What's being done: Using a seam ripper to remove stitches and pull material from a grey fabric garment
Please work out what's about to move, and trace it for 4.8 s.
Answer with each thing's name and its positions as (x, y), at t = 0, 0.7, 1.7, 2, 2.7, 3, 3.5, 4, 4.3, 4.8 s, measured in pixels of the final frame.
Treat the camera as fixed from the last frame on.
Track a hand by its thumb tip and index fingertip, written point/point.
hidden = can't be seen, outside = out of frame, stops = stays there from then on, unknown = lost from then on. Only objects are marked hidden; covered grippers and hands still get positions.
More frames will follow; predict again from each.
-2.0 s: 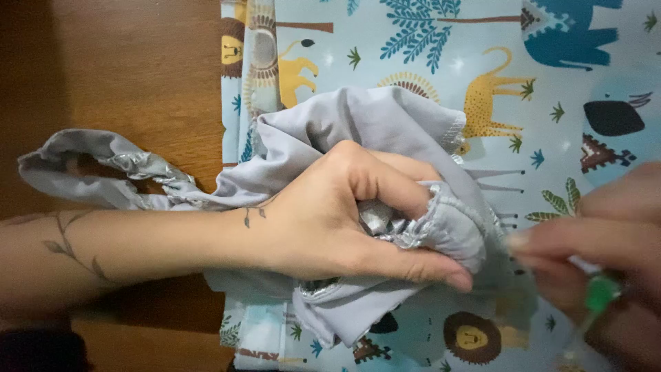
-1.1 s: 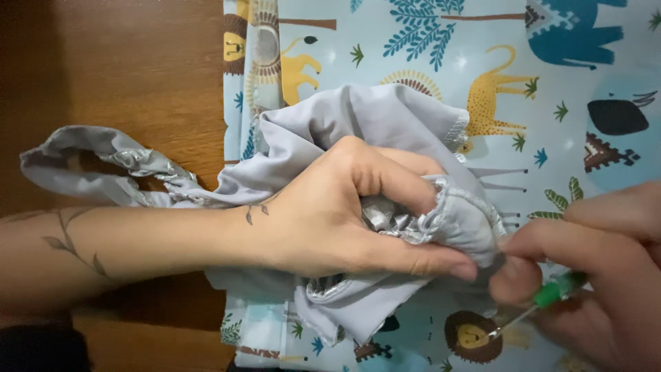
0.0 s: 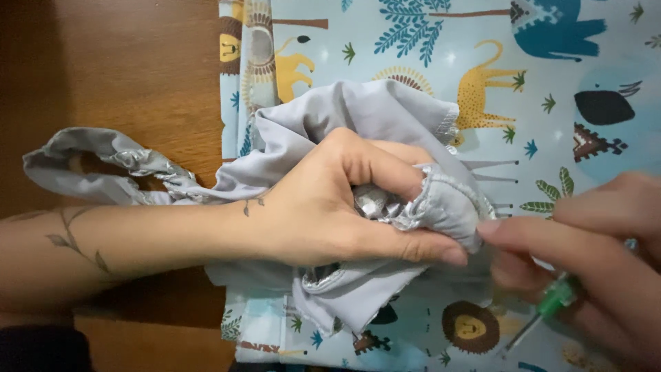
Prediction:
grey fabric garment: (359, 120) (358, 115) (356, 113) (357, 113) (357, 114) (357, 117) (378, 116) (367, 116) (378, 121) (423, 175)
green-handled seam ripper: (556, 299) (546, 262) (528, 254) (517, 264) (499, 259) (564, 226) (598, 274) (513, 266) outside outside
left hand: (453, 265)/(473, 233) (452, 233)/(454, 217) (444, 219)/(465, 205) (444, 220)/(459, 206) (447, 223)/(455, 210) (447, 222)/(464, 209) (459, 226)/(468, 209) (454, 227)/(457, 209) (455, 232)/(461, 218) (456, 226)/(449, 215)
right hand: (504, 258)/(490, 216) (502, 232)/(501, 205) (484, 242)/(477, 201) (470, 251)/(468, 215) (497, 228)/(500, 228) (507, 207)/(502, 185) (566, 234)/(514, 213) (504, 212)/(519, 229) (633, 144)/(618, 115) outside

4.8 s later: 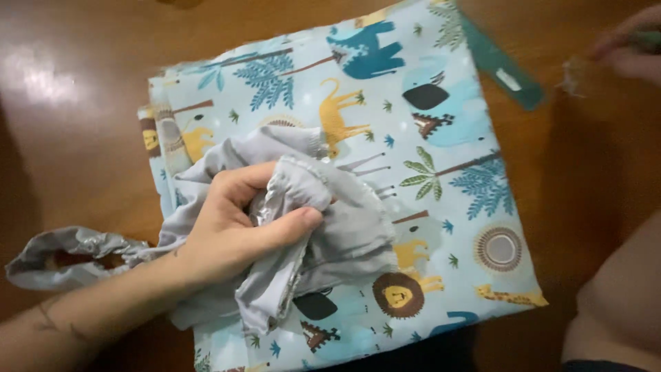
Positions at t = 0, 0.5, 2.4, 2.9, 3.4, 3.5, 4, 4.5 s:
grey fabric garment: (284, 186) (295, 191) (236, 153) (234, 155) (238, 166) (236, 163) (251, 164) (241, 160)
green-handled seam ripper: (642, 40) (653, 19) (389, 145) (387, 161) (385, 175) (390, 182) (409, 158) (396, 161)
left hand: (318, 214)/(318, 208) (323, 220)/(329, 209) (303, 214)/(320, 198) (296, 216)/(319, 198) (285, 217)/(297, 206) (299, 248)/(267, 229) (271, 216)/(287, 226) (280, 238)/(272, 228)
right hand: (609, 56)/(592, 58) (621, 31)/(609, 46) (361, 150)/(340, 161) unknown

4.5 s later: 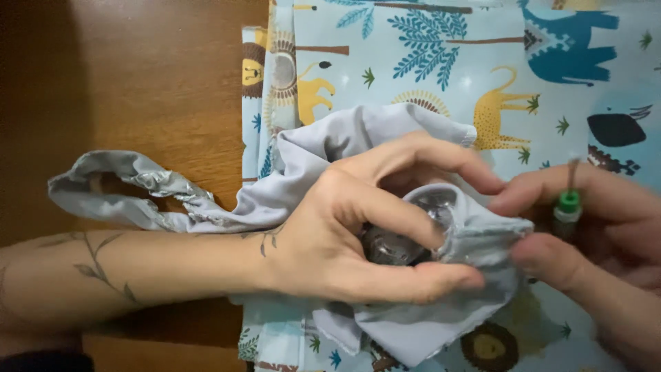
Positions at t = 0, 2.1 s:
green-handled seam ripper: (568, 205) (618, 237)
right hand: (517, 242)/(499, 209) (576, 287)/(554, 220)

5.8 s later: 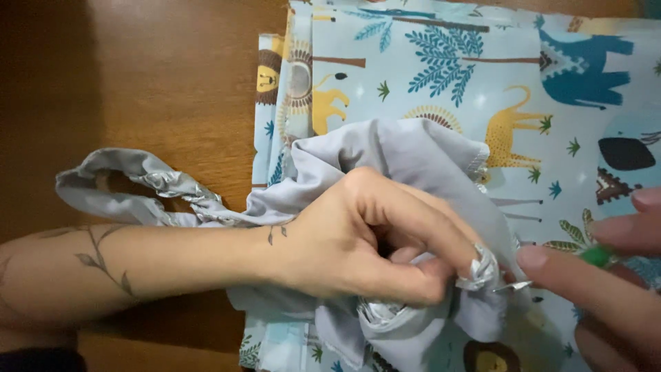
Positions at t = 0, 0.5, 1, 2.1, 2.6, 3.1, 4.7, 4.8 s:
green-handled seam ripper: (595, 256) (584, 253) (554, 247) hidden hidden (572, 229) hidden hidden
left hand: (453, 286)/(475, 276) (449, 284)/(474, 281) (443, 280)/(470, 278) (448, 272)/(469, 269) (447, 272)/(468, 269) (443, 276)/(468, 275) (446, 288)/(480, 283) (446, 288)/(482, 279)
right hand: (561, 334)/(542, 251) (570, 313)/(539, 241) (584, 282)/(506, 248) unknown

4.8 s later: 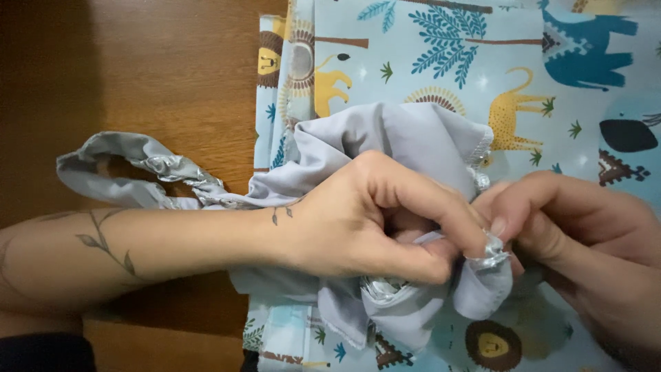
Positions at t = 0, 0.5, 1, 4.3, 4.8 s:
right hand: (515, 221)/(500, 243) (582, 209)/(548, 216) (585, 300)/(568, 236) (595, 275)/(571, 232) (588, 268)/(576, 220)

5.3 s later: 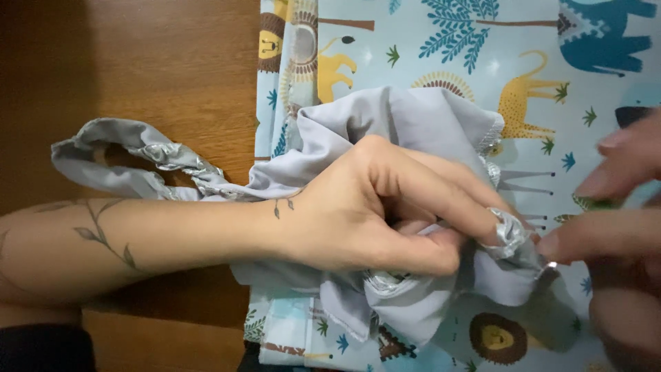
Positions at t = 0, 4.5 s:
grey fabric garment: (400, 132) (417, 118)
left hand: (466, 258)/(506, 249) (472, 225)/(509, 237)
right hand: (606, 256)/(555, 240) (575, 288)/(540, 251)

